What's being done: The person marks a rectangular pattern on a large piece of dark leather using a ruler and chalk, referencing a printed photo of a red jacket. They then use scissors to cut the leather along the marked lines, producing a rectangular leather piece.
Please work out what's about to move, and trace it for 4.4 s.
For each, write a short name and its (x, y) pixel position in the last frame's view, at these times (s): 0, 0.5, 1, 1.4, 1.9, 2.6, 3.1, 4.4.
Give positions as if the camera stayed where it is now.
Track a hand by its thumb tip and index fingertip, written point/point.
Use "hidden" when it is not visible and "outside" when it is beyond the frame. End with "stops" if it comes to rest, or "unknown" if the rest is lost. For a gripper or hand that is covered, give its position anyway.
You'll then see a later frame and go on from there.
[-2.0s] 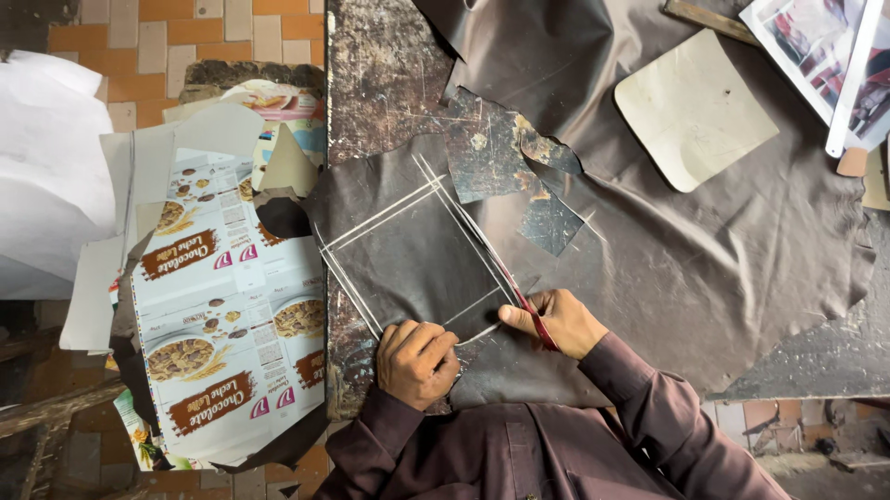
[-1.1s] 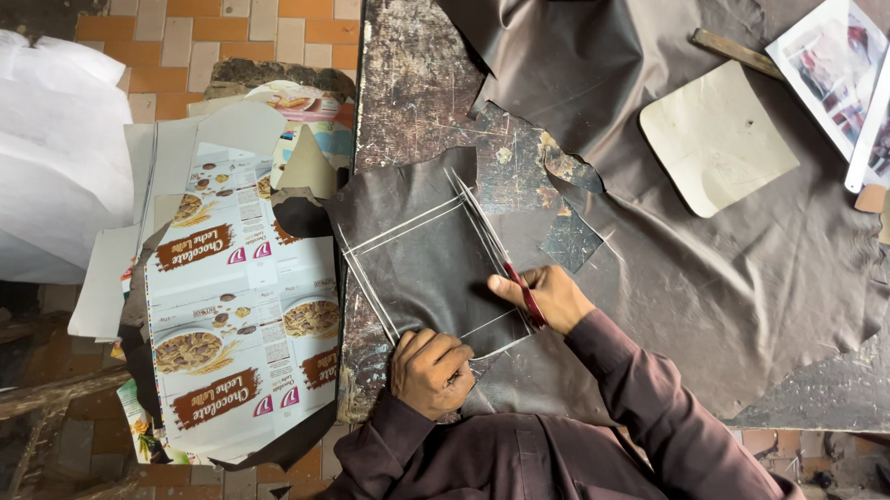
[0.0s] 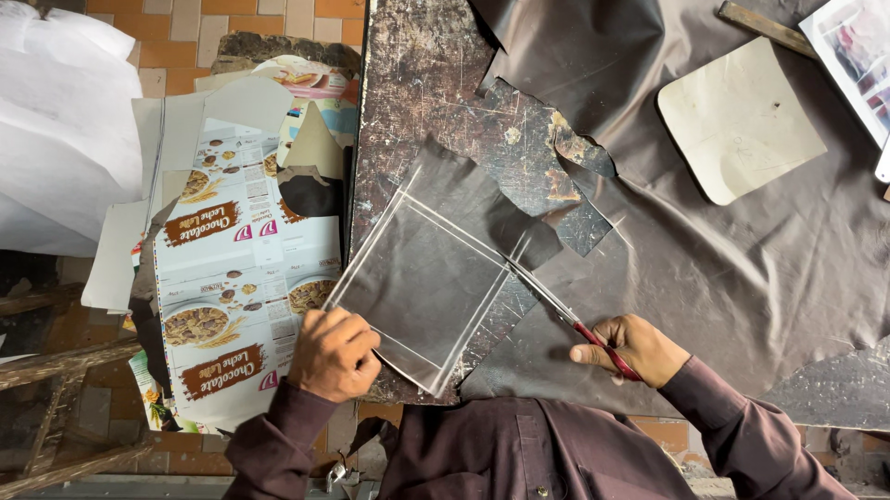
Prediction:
red-handled scissors: (567, 317) (544, 310) (530, 297) (515, 281) (500, 268) (491, 245) (552, 313) (559, 287)
chalk-marked leather panel: (424, 282) (416, 267) (415, 265) (414, 265) (414, 265) (413, 267) (411, 290) (428, 302)
dark leather offcut strip: hidden hidden hidden hidden hidden (486, 188) (517, 110) (517, 110)
left hand: (366, 342)/(367, 347) (437, 329)/(437, 319) (446, 325)/(435, 318) (445, 327)/(436, 318) (446, 329)/(437, 317) (448, 325)/(445, 317) (484, 277)/(467, 275) (494, 304)/(488, 302)
right hand: (573, 356)/(608, 367) (552, 353)/(584, 369) (535, 339)/(562, 352) (516, 323)/(551, 336) (498, 305)/(529, 319) (486, 282)/(518, 295) (551, 347)/(570, 371) (563, 326)/(599, 332)

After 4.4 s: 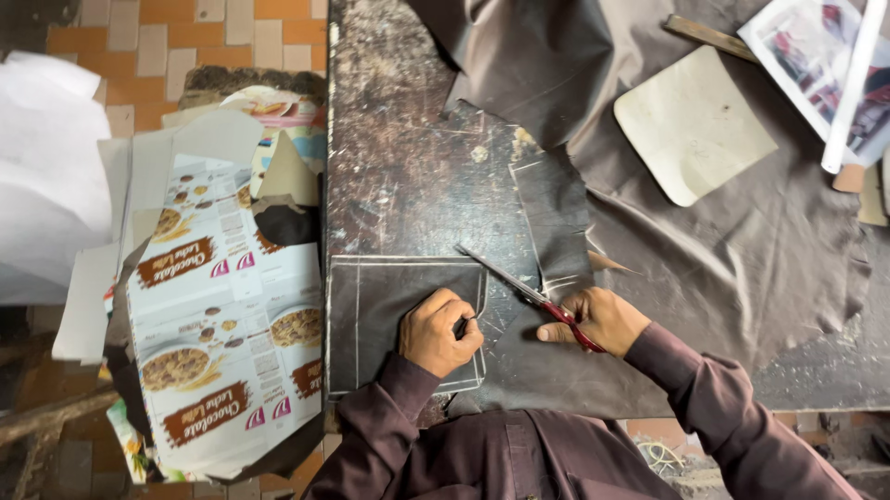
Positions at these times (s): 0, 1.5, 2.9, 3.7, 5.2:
red-handled scissors: (535, 297) outside stops
chalk-marked leather panel: (406, 324) (412, 329) (412, 329) (404, 322) (575, 320)
large dark leather hide: (674, 219) (710, 237) (652, 230) (662, 218) (662, 218)
left hand: (473, 320)/(467, 317) (621, 186)/(613, 177) (591, 317)/(576, 258) (331, 316)/(319, 309) (524, 332)/(516, 309)
right hand: (542, 336)/(578, 339) (857, 232)/(872, 236) (633, 340)/(649, 292) (556, 367)/(560, 337) (646, 371)/(653, 347)

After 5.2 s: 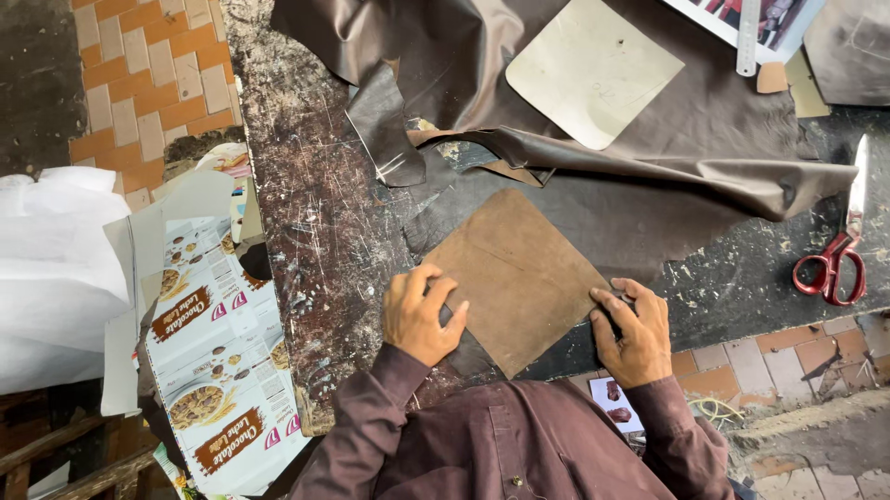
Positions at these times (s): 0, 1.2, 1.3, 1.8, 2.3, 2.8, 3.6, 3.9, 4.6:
red-handled scissors: (848, 233) (848, 233) (848, 233) (848, 233) (848, 233) (848, 233) (870, 233) (853, 232) (705, 373)
chalk-marked leather panel: (515, 282) (537, 274) (527, 270) (517, 266) stops
left hand: (467, 305)/(454, 285) (410, 279)/(400, 260) (411, 279)/(402, 261) (474, 312)/(454, 268) (469, 309)/(452, 261) (468, 313)/(452, 265) (509, 285)/(491, 241) (543, 267)/(521, 229) (541, 251)/(545, 206)
right hand: (597, 315)/(597, 291) (512, 289)/(500, 261) (500, 284)/(491, 256) (587, 267)/(587, 245) (585, 287)/(590, 257) (584, 292)/(590, 261) (800, 261)/(820, 252) (802, 272)/(842, 271) (721, 426)/(709, 442)

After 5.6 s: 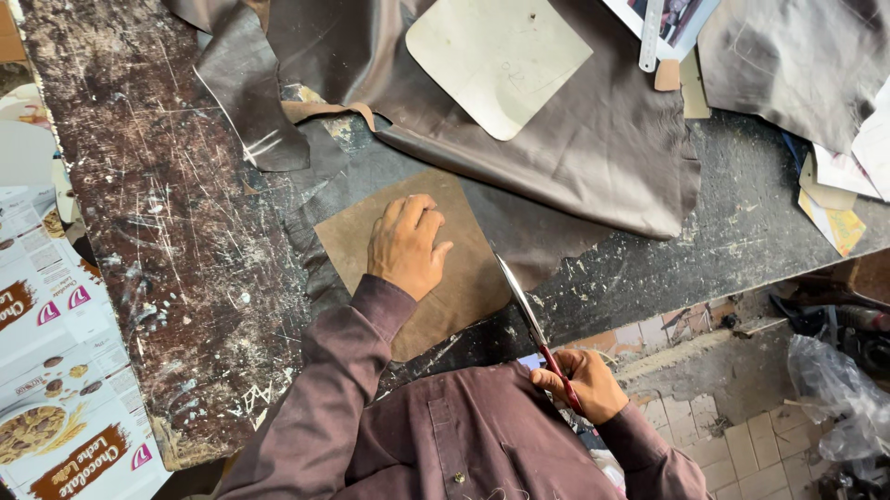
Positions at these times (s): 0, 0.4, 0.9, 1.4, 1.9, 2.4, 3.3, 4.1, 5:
red-handled scissors: (537, 336) (526, 312) (510, 285) (496, 261) (486, 238) (513, 177) (491, 133) (496, 124) (466, 143)
left hand: (448, 248)/(441, 224) (448, 250)/(444, 215) (447, 248)/(458, 151) (447, 247)/(446, 141) (448, 246)/(444, 138) (452, 246)/(447, 210) (451, 257)/(442, 215) stops
right hand: (532, 375)/(549, 385) (518, 351)/(545, 361) (505, 324)/(529, 336) (488, 300)/(508, 318) (476, 274)/(502, 297) (535, 204)/(564, 211) (533, 140)/(551, 131) (529, 142)/(546, 139) (502, 167)/(529, 134)

